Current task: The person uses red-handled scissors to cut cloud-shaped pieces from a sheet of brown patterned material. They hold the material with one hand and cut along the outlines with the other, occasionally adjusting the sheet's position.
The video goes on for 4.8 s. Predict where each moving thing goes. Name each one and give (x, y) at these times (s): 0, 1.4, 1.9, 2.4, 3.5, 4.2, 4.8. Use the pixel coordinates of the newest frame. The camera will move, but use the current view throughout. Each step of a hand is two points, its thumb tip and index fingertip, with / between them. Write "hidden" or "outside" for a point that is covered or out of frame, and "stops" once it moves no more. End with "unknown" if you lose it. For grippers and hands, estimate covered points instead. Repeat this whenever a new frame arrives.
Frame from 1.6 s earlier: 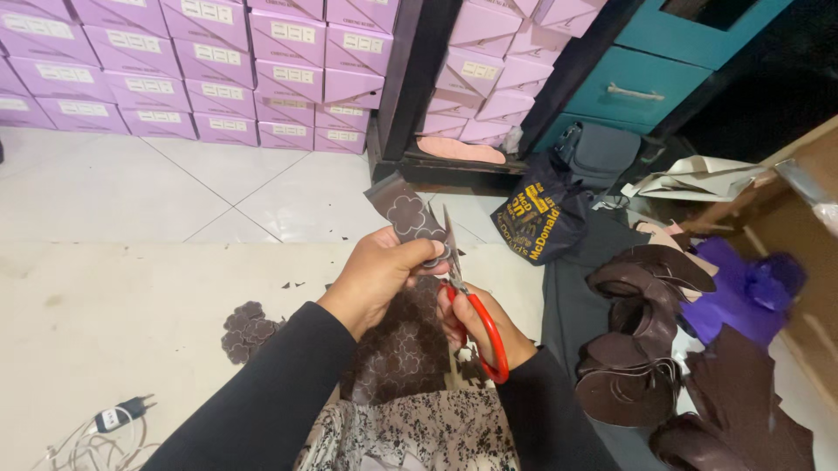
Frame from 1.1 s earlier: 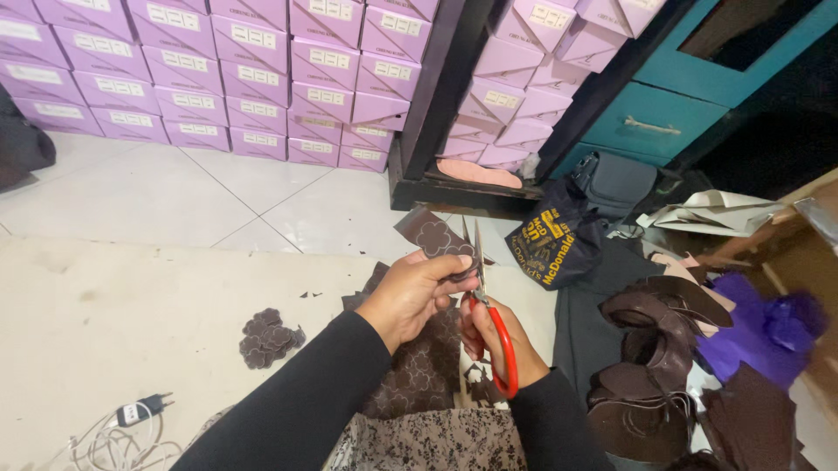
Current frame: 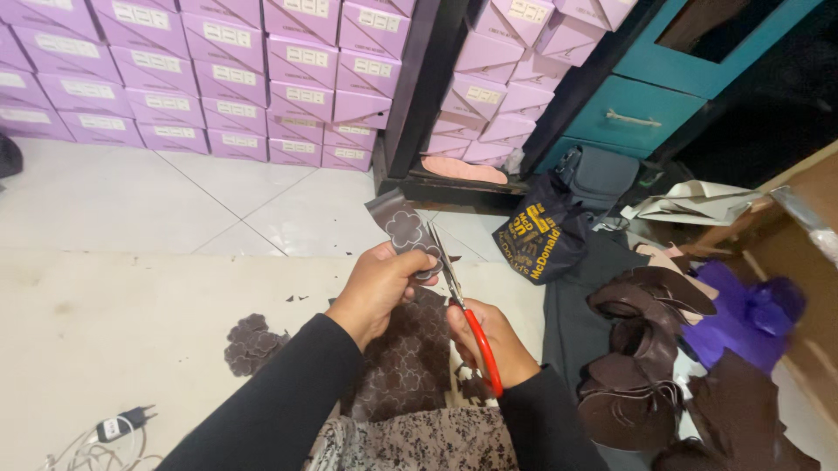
red-handled scissors: (463, 309) (352, 252) (412, 233) (531, 235) (483, 171) (483, 179) (490, 176)
small brown patterned piece: (406, 230) (278, 105) (346, 96) (472, 113) (456, 37) (471, 48) (490, 48)
left hand: (430, 257)/(429, 257) (302, 159)/(317, 164) (370, 147)/(373, 168) (492, 152)/(492, 166) (436, 79)/(441, 92) (459, 97)/(466, 100) (450, 89)/(466, 94)
right hand: (452, 308)/(457, 333) (328, 248)/(334, 295) (396, 229)/(396, 274) (520, 221)/(512, 272) (465, 158)/(454, 210) (465, 166)/(457, 220) (478, 165)/(462, 221)

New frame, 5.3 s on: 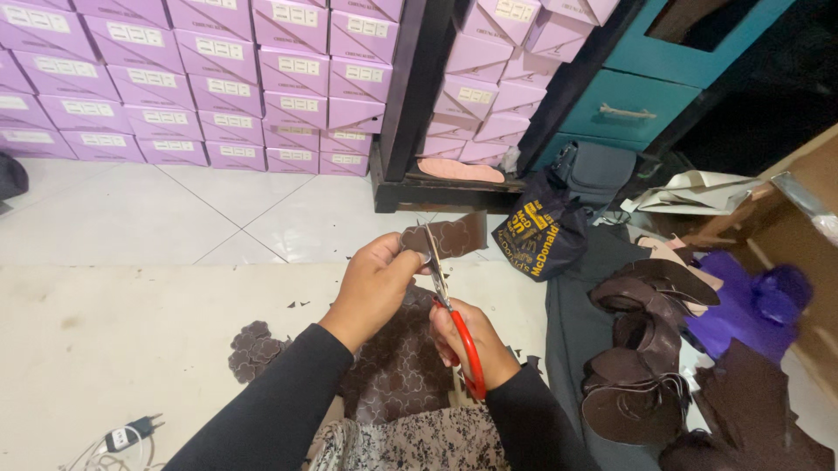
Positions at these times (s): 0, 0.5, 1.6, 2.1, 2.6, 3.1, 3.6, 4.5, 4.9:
red-handled scissors: (450, 309) (458, 296) (436, 276) (433, 287) (442, 292) (456, 295) (427, 305) (410, 295) (404, 296)
small brown patterned piece: (443, 239) (459, 233) (435, 208) (423, 214) (424, 214) (440, 221) (410, 225) (397, 222) (393, 229)
left hand: (416, 255)/(430, 253) (433, 249)/(446, 248) (414, 227)/(409, 223) (411, 244)/(410, 242) (422, 246)/(419, 246) (433, 248)/(431, 247) (400, 251)/(404, 255) (375, 246)/(378, 248) (366, 244)/(367, 243)
right hand: (440, 308)/(435, 330) (449, 300)/(442, 316) (430, 278)/(422, 297) (426, 289)/(420, 308) (428, 288)/(419, 301) (444, 294)/(444, 319) (415, 303)/(417, 330) (398, 297)/(407, 326) (392, 298)/(403, 327)

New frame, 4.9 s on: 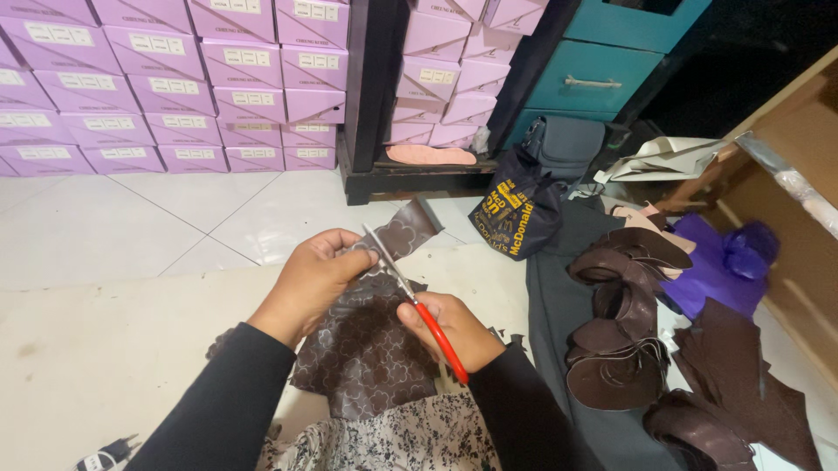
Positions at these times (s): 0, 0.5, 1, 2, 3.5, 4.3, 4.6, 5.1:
red-handled scissors: (415, 302) (422, 300) (435, 295) (436, 296) (437, 300) (460, 298) (457, 295) (437, 291)
small brown patterned piece: (398, 235) (413, 236) (430, 244) (432, 249) (426, 260) (434, 254) (428, 251) (414, 254)
left hand: (372, 253)/(373, 252) (393, 251)/(397, 253) (411, 252)/(412, 251) (409, 255)/(414, 252) (412, 249)/(418, 252) (428, 248)/(431, 253) (423, 242)/(429, 247) (406, 249)/(407, 251)
right hand: (404, 306)/(416, 333) (411, 300)/(416, 328) (427, 296)/(433, 324) (426, 298)/(430, 323) (428, 302)/(429, 326) (452, 301)/(454, 327) (449, 297)/(447, 324) (432, 293)/(424, 320)

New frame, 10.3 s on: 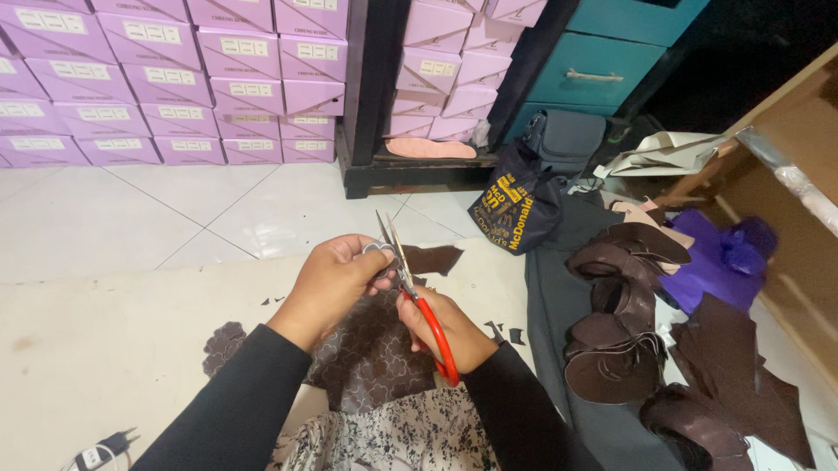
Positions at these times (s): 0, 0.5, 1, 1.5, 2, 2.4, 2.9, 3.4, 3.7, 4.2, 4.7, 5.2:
small brown patterned piece: (394, 258) (395, 256) (395, 253) (379, 249) (364, 247) (369, 231) (380, 237) (372, 238) stops
left hand: (388, 253)/(392, 259) (389, 251)/(393, 256) (391, 252)/(395, 256) (380, 250)/(382, 250) (366, 242)/(376, 243) (380, 242)/(383, 242) (390, 245)/(392, 243) (380, 242)/(386, 251) stops
right hand: (402, 299)/(397, 316) (411, 295)/(402, 320) (409, 296)/(401, 313) (404, 294)/(408, 323) (412, 284)/(412, 311) (401, 293)/(401, 308) stops

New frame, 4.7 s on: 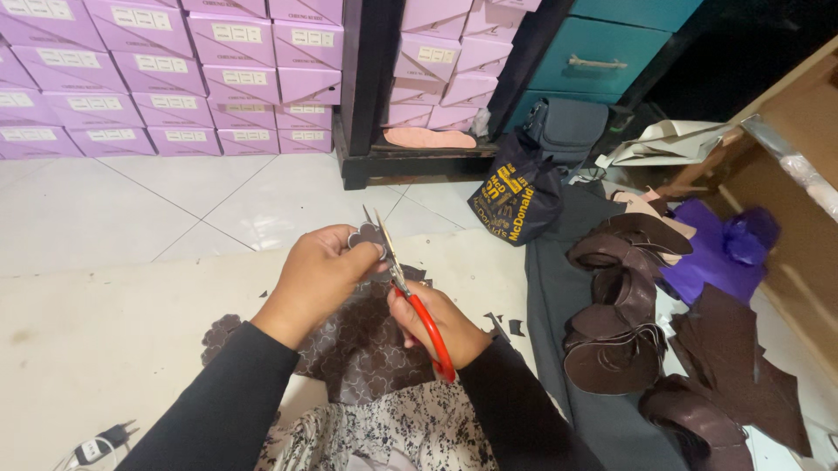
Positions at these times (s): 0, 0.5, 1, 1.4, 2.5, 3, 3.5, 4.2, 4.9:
left hand: (376, 247)/(383, 253) (374, 246)/(382, 255) (375, 249)/(378, 251) (380, 249)/(377, 248) (382, 248)/(383, 248) (377, 252)/(382, 257) (376, 248)/(380, 252) (383, 239)/(383, 238) (370, 239)/(369, 237)

